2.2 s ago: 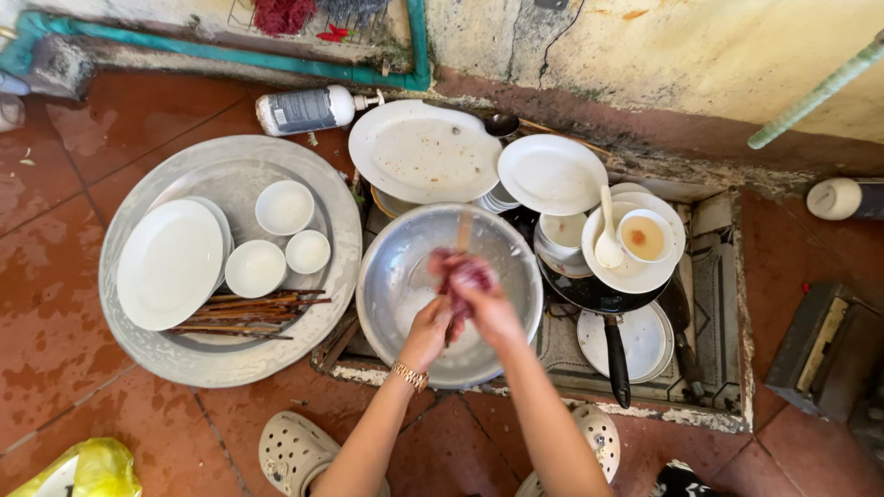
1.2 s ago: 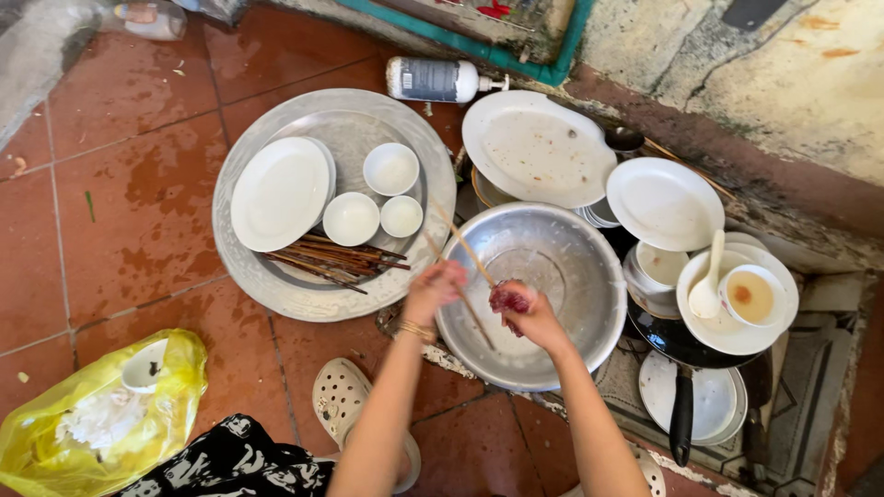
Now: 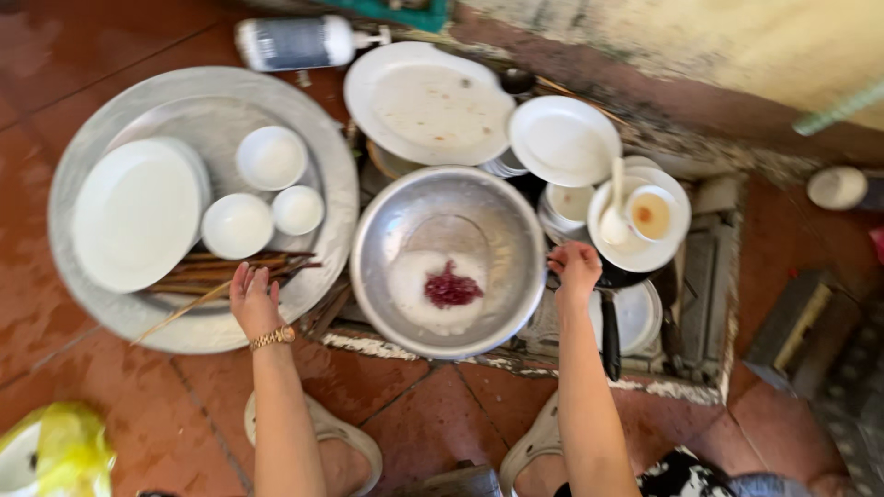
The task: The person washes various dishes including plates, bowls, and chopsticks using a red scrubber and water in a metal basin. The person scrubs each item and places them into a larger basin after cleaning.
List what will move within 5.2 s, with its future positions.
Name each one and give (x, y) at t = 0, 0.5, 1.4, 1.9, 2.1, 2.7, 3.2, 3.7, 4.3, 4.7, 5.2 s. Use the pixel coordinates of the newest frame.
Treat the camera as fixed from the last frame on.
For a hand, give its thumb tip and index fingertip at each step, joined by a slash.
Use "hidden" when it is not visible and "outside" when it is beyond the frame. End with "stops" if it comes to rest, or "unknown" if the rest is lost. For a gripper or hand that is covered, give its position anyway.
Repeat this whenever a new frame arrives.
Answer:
red mesh scrubber: (450, 289) (450, 289) (450, 289) (459, 293) (440, 305) (442, 315) (433, 318) (462, 291) (451, 274) (437, 279) (443, 295)
small white bowl: (651, 214) (657, 221) (429, 268) (420, 284) (426, 291) (428, 297) (411, 278) (435, 275) (419, 279) (435, 281) (440, 258)
left hand: (259, 273)/(245, 265) (407, 272)/(406, 259) (414, 277)/(398, 255) (408, 274)/(397, 265) (426, 270)/(419, 264) (430, 271)/(418, 265) (388, 274)/(381, 260) (457, 294)/(463, 280) (449, 298)/(452, 302) (452, 296)/(456, 294) (440, 285)/(448, 283)
right hand: (566, 245)/(564, 245) (659, 235)/(657, 235) (458, 283)/(453, 266) (469, 273)/(463, 276) (441, 306)/(428, 289) (441, 323)/(437, 307) (434, 325)/(428, 303) (463, 273)/(461, 257) (438, 254)/(441, 249) (427, 274)/(429, 254) (417, 281)/(421, 264)

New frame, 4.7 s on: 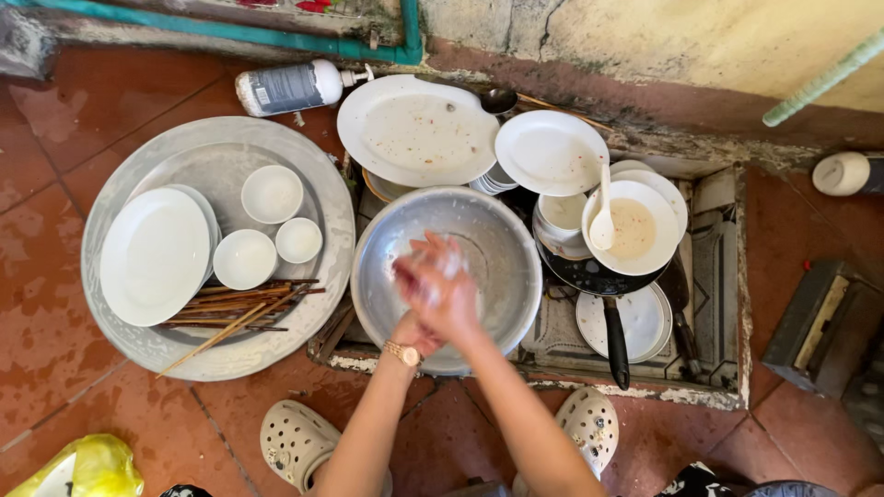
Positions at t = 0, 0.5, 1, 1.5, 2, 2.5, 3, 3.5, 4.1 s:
red mesh scrubber: (412, 276) (410, 287) (432, 288) (431, 287) (418, 297) (441, 309) stops
small white bowl: (421, 283) (424, 261) (404, 255) (428, 287) (317, 248) (227, 258) (239, 249) stops
white plastic rice paddle: (602, 217) (602, 217) (602, 217) (602, 217) (602, 217) (602, 217) (583, 203) (513, 224) (504, 271)
left hand: (445, 299)/(448, 296) (433, 289)/(442, 287) (396, 275)/(385, 262) (414, 291)/(403, 259) (316, 272)/(284, 255) (233, 272)/(242, 279) (353, 263)/(354, 260) (449, 258)/(433, 226) (503, 278)/(496, 263)
right hand: (410, 276)/(412, 257) (400, 282)/(404, 266) (442, 282)/(430, 277) (440, 290)/(434, 255) (424, 297)/(429, 285) (508, 251)/(503, 249) (571, 234)/(594, 217) (545, 224)/(541, 215) (520, 259)/(507, 236)

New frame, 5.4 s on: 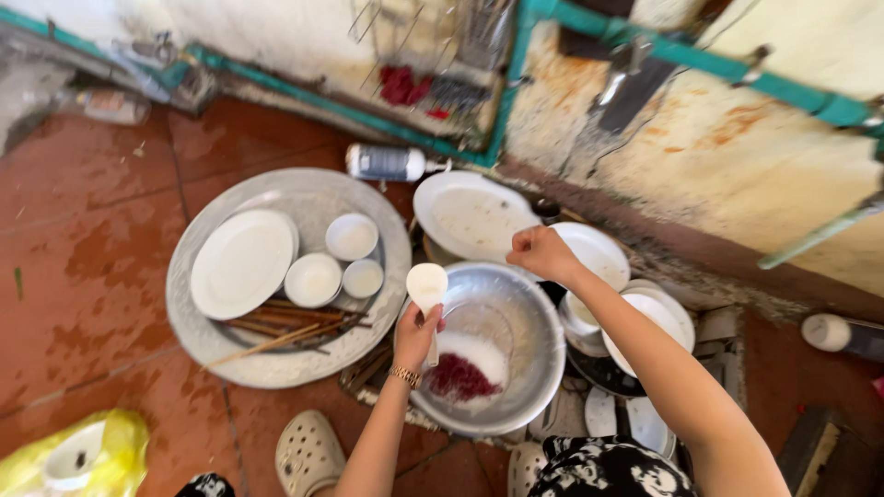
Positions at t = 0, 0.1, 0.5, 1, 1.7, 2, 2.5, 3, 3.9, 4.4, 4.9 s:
white plastic rice paddle: (428, 300) (414, 307) (421, 324) (422, 303) (417, 300) (423, 304) (438, 303) (446, 306) (440, 292) (447, 281) (427, 269)
dark brown chopstick: hidden hidden hidden hidden (554, 5) (598, 148) (540, 299) (635, 411) stops
left hand: (439, 309)/(440, 308) (426, 313)/(427, 314) (429, 333)/(427, 327) (429, 318)/(430, 311) (426, 315)/(426, 307) (432, 317)/(433, 312) (446, 316)/(448, 315) (451, 316)/(456, 312) (439, 308)/(430, 288) (445, 304)/(430, 273) (434, 301)/(427, 274)
right hand: (509, 263)/(521, 264) (501, 313)/(483, 286) (455, 281)/(446, 272) (548, 13)/(549, 7) outside/(645, 12) (715, 148)/(714, 166) (613, 335)/(596, 314) (646, 375)/(618, 370) (651, 400)/(624, 397) (647, 393)/(623, 388) (648, 390)/(623, 387)

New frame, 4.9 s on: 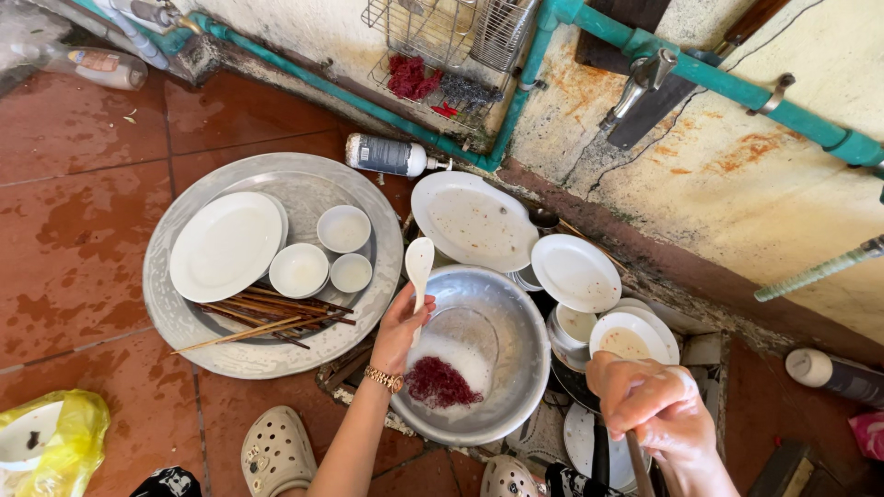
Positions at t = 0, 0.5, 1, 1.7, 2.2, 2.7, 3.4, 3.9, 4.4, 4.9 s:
white plastic rice paddle: (418, 276) (423, 273) (436, 276) (415, 267) (417, 269) (423, 311) (387, 280) (359, 292) (306, 261) (438, 287)
dark brown chopstick: (638, 463) (607, 463) (617, 455) (652, 455) (560, 457) (406, 290) (444, 307) (417, 316) (325, 316) hidden
left hand: (424, 310)/(418, 281) (424, 306)/(420, 280) (414, 306)/(427, 281) (405, 292)/(410, 277) (411, 295)/(413, 280) (429, 324)/(436, 322) (388, 300)/(386, 286) (368, 304)/(365, 308) (318, 282)/(307, 280) (425, 306)/(436, 313)
right hand: (652, 433)/(624, 426) (616, 433)/(592, 427) (630, 432)/(601, 425) (660, 422)/(630, 423) (570, 434)/(555, 429) (462, 282)/(453, 278) (487, 317)/(488, 320) (475, 323)/(473, 326) (358, 319)/(351, 320) (434, 400)/(458, 368)

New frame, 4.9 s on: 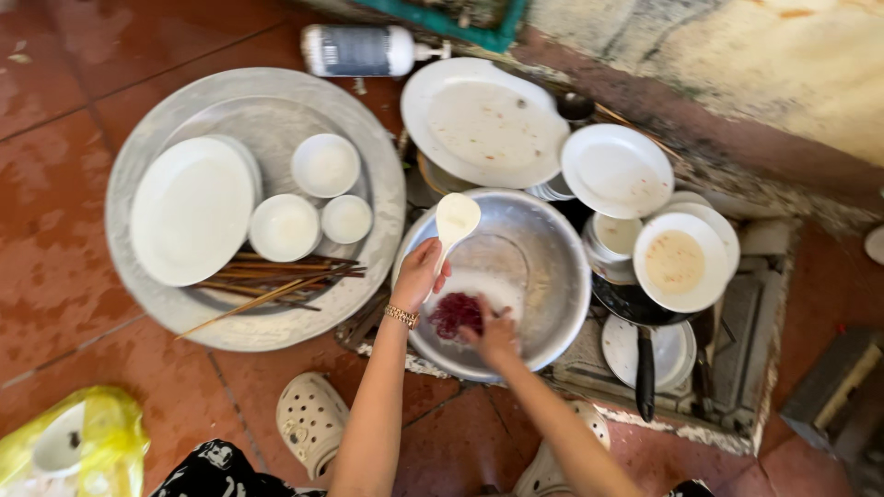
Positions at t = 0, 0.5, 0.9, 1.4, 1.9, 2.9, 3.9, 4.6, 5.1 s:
red mesh scrubber: (457, 315) (502, 286) (552, 273) (510, 306) (485, 289) (499, 302) (554, 333) stops
white plastic rice paddle: (453, 228) (492, 265) (508, 272) (486, 265) (473, 271) (349, 250) (282, 286) stops
wide shallow white bowl: (681, 262) (681, 262) (681, 262) (681, 262) (681, 262) (681, 262) (694, 261) (748, 267) (477, 295)
left hand: (439, 241)/(452, 245) (469, 278)/(475, 268) (481, 287)/(490, 283) (458, 281)/(464, 282) (459, 299)/(460, 296) (365, 269)/(369, 258) (430, 265)/(416, 238) (505, 284)/(499, 260) (434, 254)/(436, 260)
right hand: (461, 330)/(483, 292) (495, 294)/(497, 289) (552, 261)/(547, 245) (495, 292)/(514, 274) (475, 300)/(470, 290) (485, 296)/(494, 287) (685, 288)/(676, 289) (740, 299)/(769, 301) (527, 285)/(517, 275)

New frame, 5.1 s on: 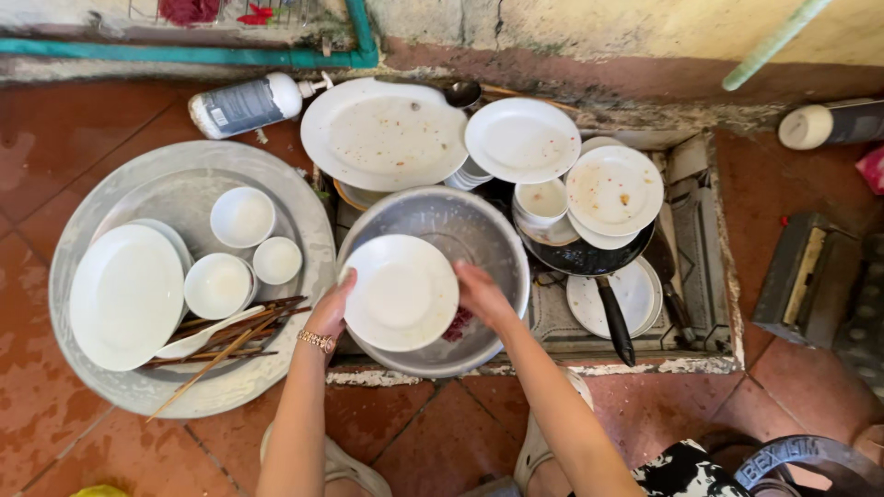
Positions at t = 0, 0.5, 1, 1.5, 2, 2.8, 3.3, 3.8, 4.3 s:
red mesh scrubber: (457, 323) (420, 309) (422, 265) (431, 263) (426, 261) (462, 257) (417, 315) (418, 289) (412, 268)
wide shallow white bowl: (399, 293) (400, 297) (411, 309) (410, 304) (410, 305) (400, 277) (375, 269) (403, 290) (398, 283)
left hand: (351, 267)/(364, 273) (368, 299)/(366, 297) (361, 311)/(384, 307) (361, 308)/(385, 302) (359, 308)/(386, 301) (367, 285)/(372, 280) (344, 268)/(341, 257) (353, 281)/(368, 288) (348, 282)/(352, 277)
right hand: (452, 270)/(446, 264) (425, 312)/(419, 298) (414, 292)/(416, 268) (423, 288)/(430, 271) (422, 298)/(424, 272) (448, 309)/(452, 277) (410, 352)/(395, 344) (427, 290)/(430, 288) (402, 291)/(404, 259)

